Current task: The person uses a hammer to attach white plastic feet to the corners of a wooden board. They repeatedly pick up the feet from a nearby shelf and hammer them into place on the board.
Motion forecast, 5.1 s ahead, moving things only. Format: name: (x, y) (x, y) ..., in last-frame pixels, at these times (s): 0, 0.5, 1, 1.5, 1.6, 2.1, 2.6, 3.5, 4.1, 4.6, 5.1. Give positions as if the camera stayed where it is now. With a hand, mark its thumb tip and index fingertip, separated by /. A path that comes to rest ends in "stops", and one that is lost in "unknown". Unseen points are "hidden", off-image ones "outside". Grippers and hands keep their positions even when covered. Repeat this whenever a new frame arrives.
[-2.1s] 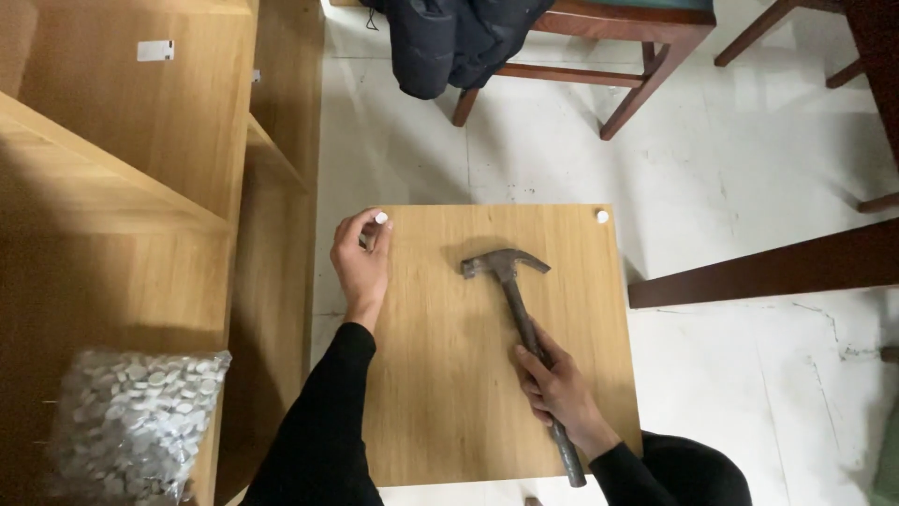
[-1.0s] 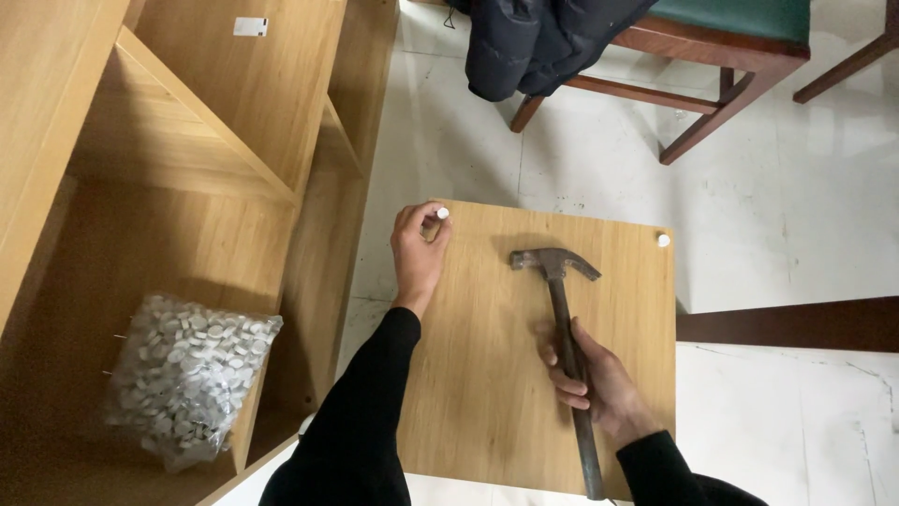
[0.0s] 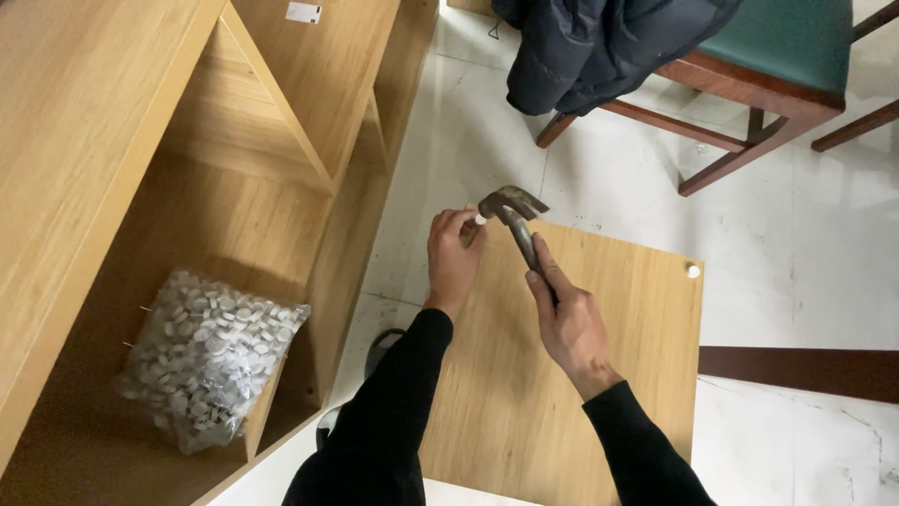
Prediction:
claw hammer: (531, 257) (526, 255) (529, 256) (522, 262) (528, 256) (526, 265) (534, 254) (612, 400) (639, 439) (620, 449) (621, 452)
left hand: (482, 226)/(478, 216) (482, 227)/(479, 218) (480, 226)/(477, 216) (494, 259)/(445, 223) (498, 267)/(451, 240) (502, 269)/(472, 260) (506, 269)/(466, 249) (480, 225)/(477, 218) (306, 380)/(296, 360) (226, 340)/(216, 320) (214, 358)/(214, 347)
right hand: (531, 277)/(533, 237) (527, 276)/(530, 239) (527, 277)/(531, 236) (526, 279)/(529, 239) (526, 275)/(528, 236) (527, 282)/(528, 242) (531, 273)/(531, 231) (617, 409)/(616, 366) (633, 433)/(631, 430) (614, 436)/(623, 450) (616, 437)/(621, 448)

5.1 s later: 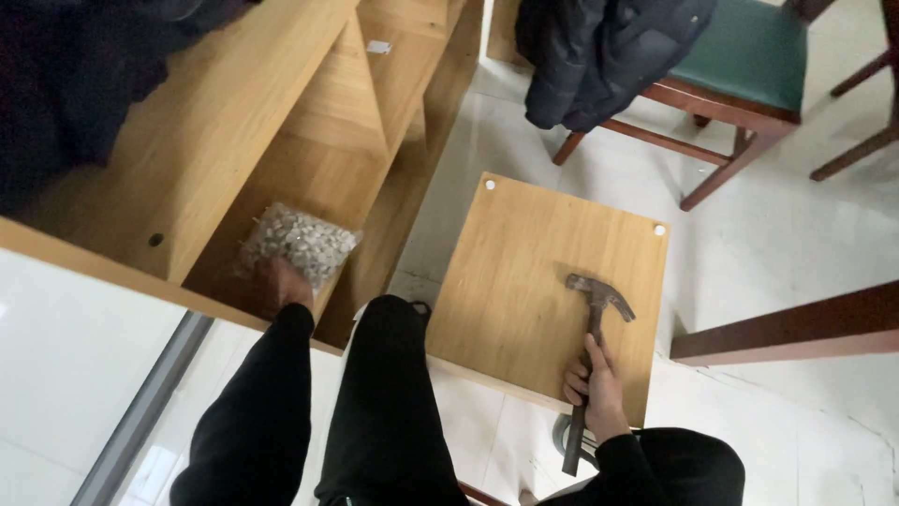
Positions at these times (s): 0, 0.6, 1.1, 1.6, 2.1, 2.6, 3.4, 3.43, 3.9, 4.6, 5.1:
claw hammer: (590, 349) (665, 402) (714, 495) (697, 473) (729, 460) (773, 434) (737, 480) (736, 478) (732, 479) (731, 474) (724, 475)
white plastic foot: hidden (471, 293) (630, 396) (631, 397) (633, 400) stops
left hand: (288, 271)/(288, 265) (471, 304)/(476, 294) (632, 403)/(633, 389) (631, 405)/(631, 390) (634, 409)/(629, 393) (640, 409)/(634, 394) (635, 412)/(631, 401) stops
right hand: (586, 337)/(591, 346) (675, 384)/(675, 367) (735, 487)/(733, 464) (718, 464)/(711, 443) (744, 458)/(737, 428) (744, 419)/(755, 443) (690, 441)/(700, 461) (689, 442)/(700, 463) (686, 439)/(692, 447) (689, 444)/(698, 456) (686, 445)/(700, 464)

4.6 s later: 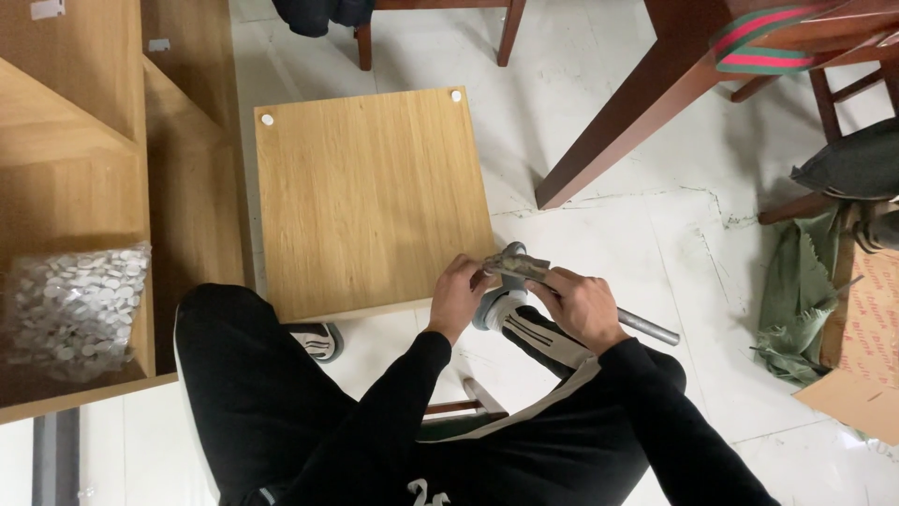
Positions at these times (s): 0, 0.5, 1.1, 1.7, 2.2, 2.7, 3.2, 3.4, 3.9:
left hand: (493, 279)/(486, 272) (494, 280)/(487, 271) (498, 278)/(485, 269) (492, 281)/(480, 265) (467, 295)/(459, 268) stops

